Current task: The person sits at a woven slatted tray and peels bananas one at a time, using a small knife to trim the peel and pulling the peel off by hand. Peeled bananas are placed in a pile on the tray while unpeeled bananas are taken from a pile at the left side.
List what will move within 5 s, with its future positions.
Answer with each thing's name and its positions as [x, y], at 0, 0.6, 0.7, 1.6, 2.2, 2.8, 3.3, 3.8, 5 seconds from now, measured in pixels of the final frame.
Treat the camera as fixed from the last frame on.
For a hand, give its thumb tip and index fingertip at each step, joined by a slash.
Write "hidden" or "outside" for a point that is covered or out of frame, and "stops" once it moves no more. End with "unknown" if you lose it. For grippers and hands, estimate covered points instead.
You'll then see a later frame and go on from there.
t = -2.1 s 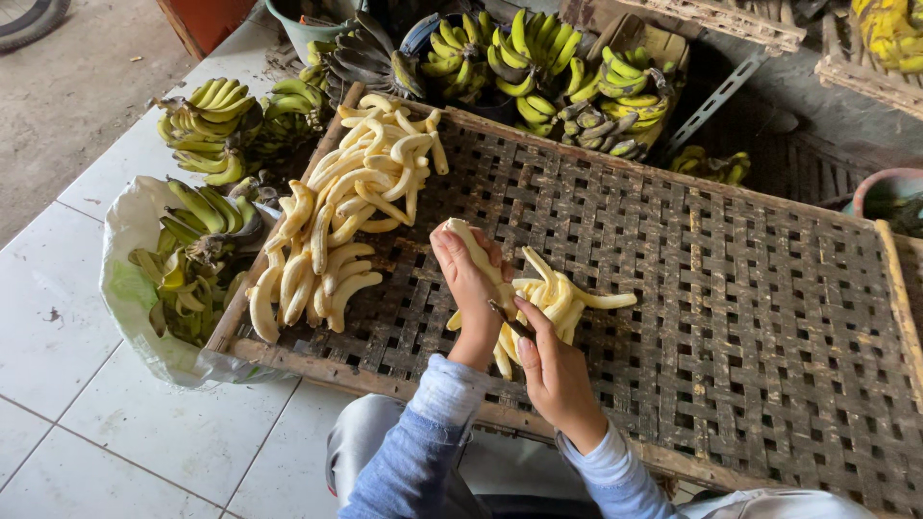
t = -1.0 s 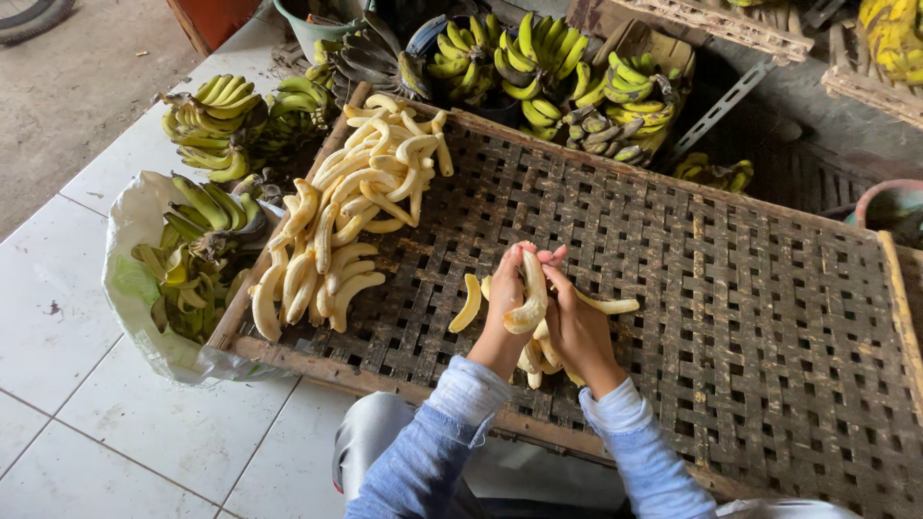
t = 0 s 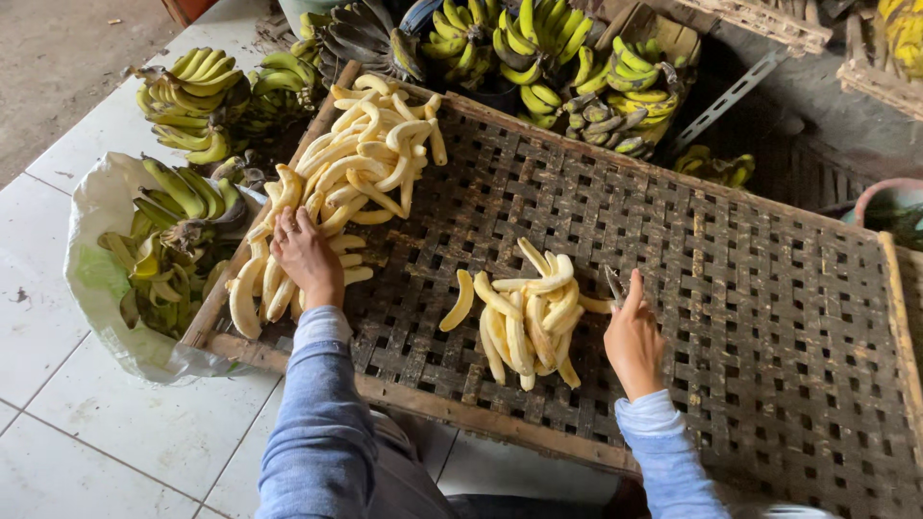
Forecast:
small knife with teal handle: [617, 293] [607, 308] [603, 309] [543, 331] [532, 351] [536, 332] hidden hidden [583, 302]
peeled banana: hidden hidden hidden [507, 267] [505, 289] [513, 293] [524, 303] [527, 308] [520, 320]
left hand: [325, 228]/[297, 197] [317, 232]/[285, 183] [323, 234]/[292, 189] [484, 230]/[491, 210] [471, 232]/[490, 232] [485, 231]/[500, 231] [505, 243]/[522, 245] [522, 251]/[532, 256] [326, 235]/[314, 229]
right hand: [615, 307]/[642, 270] [605, 321]/[638, 284] [600, 323]/[633, 288] [549, 327]/[537, 300] [538, 364]/[539, 320] [533, 343]/[537, 301] [536, 317]/[541, 279] [544, 301]/[546, 270] [582, 316]/[607, 276]

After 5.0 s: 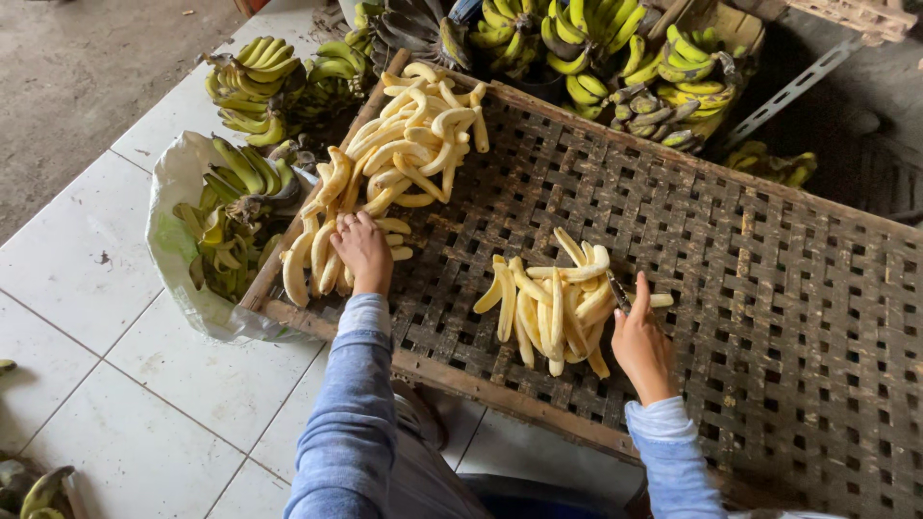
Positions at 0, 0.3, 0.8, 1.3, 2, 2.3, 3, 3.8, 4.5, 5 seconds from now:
small knife with teal handle: [620, 297] [604, 309] [573, 302] [563, 301] [564, 296] hidden hidden [629, 280] [627, 287] [589, 342]
peeled banana: hidden [382, 185] [528, 219] [537, 229] [533, 249] [540, 258] [565, 282] [560, 293] [560, 293] hidden
peeled banana: hidden hidden [380, 262] [380, 262] [380, 262] [380, 262] [380, 262] [405, 240] [426, 220] [570, 270]
left hand: [370, 218]/[359, 211] [389, 198]/[389, 162] [503, 200]/[540, 191] [510, 216]/[552, 219] [495, 194]/[514, 198] [507, 198]/[524, 203] [563, 236]/[578, 235] [412, 261]/[390, 236] [439, 224]/[436, 204] [527, 222]/[541, 211]
right hand: [618, 310]/[647, 272] [598, 315]/[620, 274] [577, 323]/[574, 284] [568, 316]/[575, 279] [562, 309]/[564, 268] [562, 288]/[563, 248] [585, 275]/[585, 246] [632, 296]/[654, 257] [627, 304]/[655, 264] [594, 360]/[595, 321]

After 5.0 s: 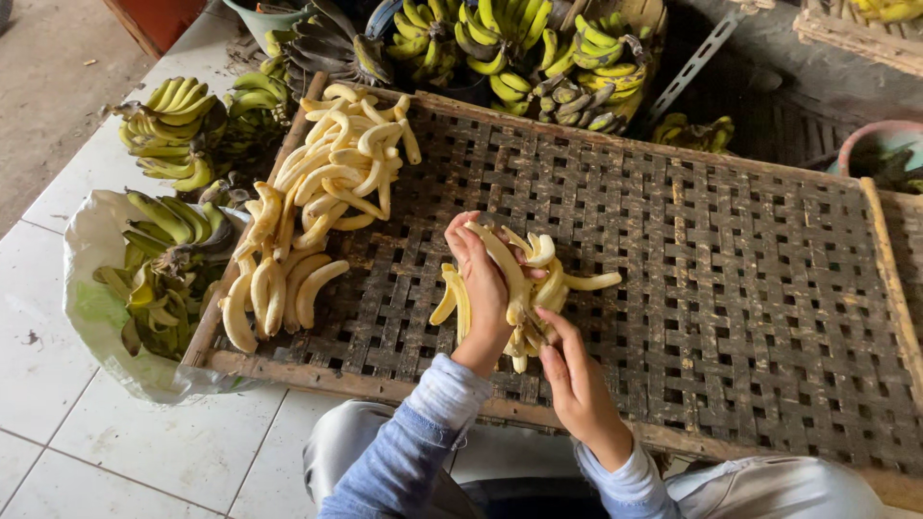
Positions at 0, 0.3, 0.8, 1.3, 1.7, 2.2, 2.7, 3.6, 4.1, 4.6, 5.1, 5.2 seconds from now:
small knife with teal handle: [541, 333] [539, 340] [558, 323] [576, 314] [589, 307] [604, 299] [598, 309] [589, 293] [536, 347] [535, 333] hidden hidden
peeled banana: [506, 268] [514, 267] [536, 279] [556, 294] [568, 313] [565, 309] hidden hidden hidden hidden hidden hidden
peeled banana: hidden hidden hidden hidden hidden hidden hidden [410, 247] [502, 269] [502, 270] [529, 285] [534, 286]
left hand: [462, 227]/[476, 213] [462, 230]/[481, 218] [498, 239]/[514, 235] [532, 249]/[548, 253] [568, 268]/[584, 272] [551, 253]/[568, 255] [443, 231]/[436, 217] [403, 233]/[364, 202] [449, 231]/[471, 206] [451, 228]/[474, 216] [496, 231]/[517, 227] [505, 235]/[525, 233]
right hand: [548, 349]/[544, 311] [547, 355]/[549, 312] [557, 330]/[566, 296] [571, 315]/[575, 282] [590, 302]/[595, 275] [590, 303]/[593, 292] [578, 301]/[577, 300] [583, 310]/[587, 288] [543, 363]/[542, 322] [540, 346]/[543, 309] [546, 315]/[549, 279] [549, 311]/[551, 273]

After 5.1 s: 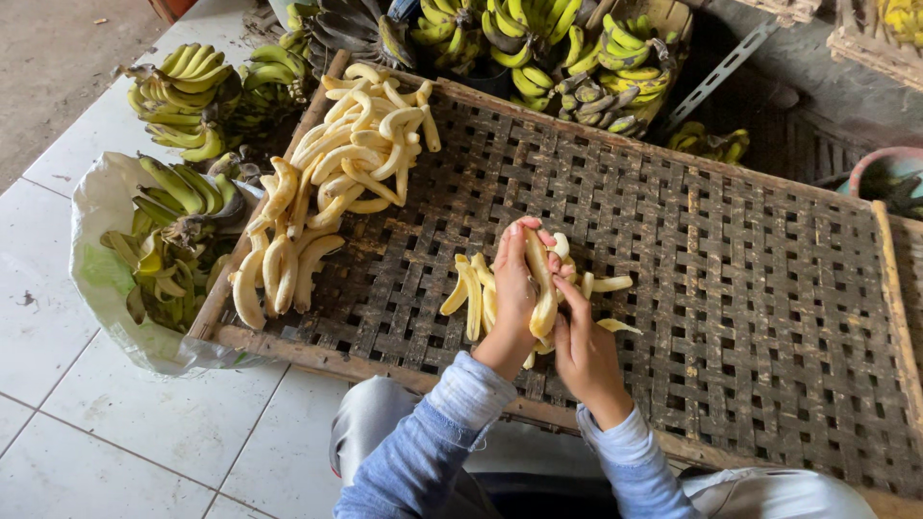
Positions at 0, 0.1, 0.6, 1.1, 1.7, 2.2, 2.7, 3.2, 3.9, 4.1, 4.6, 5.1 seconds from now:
small knife with teal handle: hidden hidden hidden [604, 265] [589, 282] [550, 303] [521, 320] [528, 314] hidden hidden hidden [643, 284]
peeled banana: [542, 283] [547, 284] [558, 295] hidden hidden hidden hidden hidden hidden hidden hidden hidden
peeled banana: hidden hidden hidden hidden hidden [397, 225] [488, 257] [513, 263] [541, 277] [547, 282] [571, 287] hidden
left hand: [513, 225]/[534, 223] [521, 231]/[541, 230] [556, 247]/[573, 249] [493, 220]/[492, 203] [286, 248]/[271, 236] [354, 206]/[329, 180] [457, 215]/[474, 205] [498, 218]/[514, 215] [537, 233]/[552, 230] [545, 238]/[560, 238] [576, 250]/[598, 255] [315, 246]/[271, 237]
right hand: [557, 313]/[563, 277] [561, 309]/[567, 272] [573, 291]/[578, 262] [605, 278]/[621, 249] [592, 298]/[608, 269] [551, 317]/[552, 287] [530, 336]/[528, 297] [536, 326]/[536, 291] [556, 296]/[560, 262] [566, 288]/[572, 253] [598, 276]/[610, 253] [640, 303]/[667, 263]

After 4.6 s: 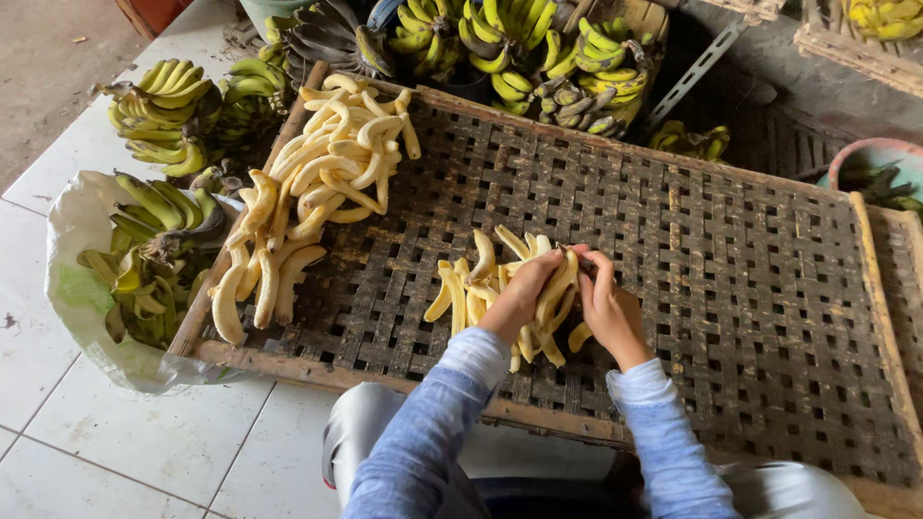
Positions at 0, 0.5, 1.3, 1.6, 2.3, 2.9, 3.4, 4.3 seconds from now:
small knife with teal handle: hidden [629, 283] [534, 310] [518, 332] hidden hidden [580, 275] [601, 283]
peeled banana: [268, 285] [253, 288] [471, 267] [490, 270] [512, 282] [532, 300] [541, 293] hidden
peeled banana: [224, 304] [224, 304] [224, 304] [224, 304] [224, 304] [224, 304] [224, 304] [212, 274]
left hand: [560, 251]/[582, 256] [300, 257]/[254, 250] [442, 222]/[457, 219] [453, 226]/[473, 216] [488, 229]/[502, 233] [522, 250]/[534, 257] [546, 266]/[551, 265] [201, 258]/[169, 244]
right hand: [583, 276]/[593, 253] [626, 301]/[651, 260] [534, 324]/[525, 297] [530, 345]/[527, 309] [533, 322]/[534, 285] [544, 295]/[547, 262] [589, 288]/[594, 263] [602, 298]/[629, 264]

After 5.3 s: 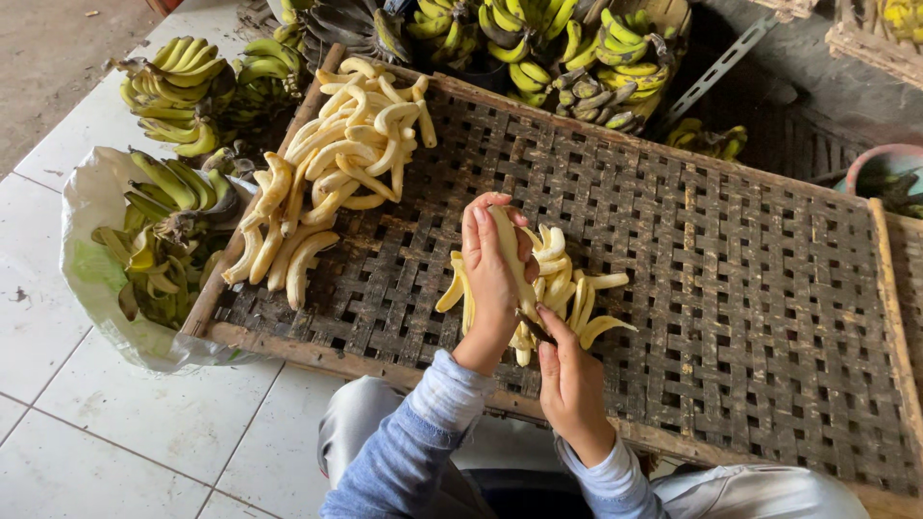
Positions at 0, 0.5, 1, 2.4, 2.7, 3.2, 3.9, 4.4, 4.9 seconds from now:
small knife with teal handle: [538, 330] [550, 311] hidden [594, 283] [591, 285] [572, 292] [577, 330] [539, 320] [541, 316]
peeled banana: [512, 259] [525, 264] [544, 272] hidden hidden hidden hidden hidden hidden
peeled banana: hidden hidden hidden [278, 178] [275, 184] [475, 161] [556, 251] [515, 247] [516, 256]
left hand: [477, 208]/[502, 199] [500, 212]/[518, 209] [525, 223]/[546, 223] [304, 192]/[274, 160] [292, 194]/[263, 170] [466, 197]/[463, 143] [545, 224]/[557, 204] [491, 201]/[496, 181] [474, 201]/[496, 208]
right hand: [544, 343]/[547, 307] [547, 317]/[555, 286] [559, 298]/[566, 264] [598, 293]/[615, 262] [597, 300]/[616, 268] [577, 297]/[593, 263] [590, 310]/[560, 326] [546, 334]/[549, 298] [545, 328]/[549, 292]

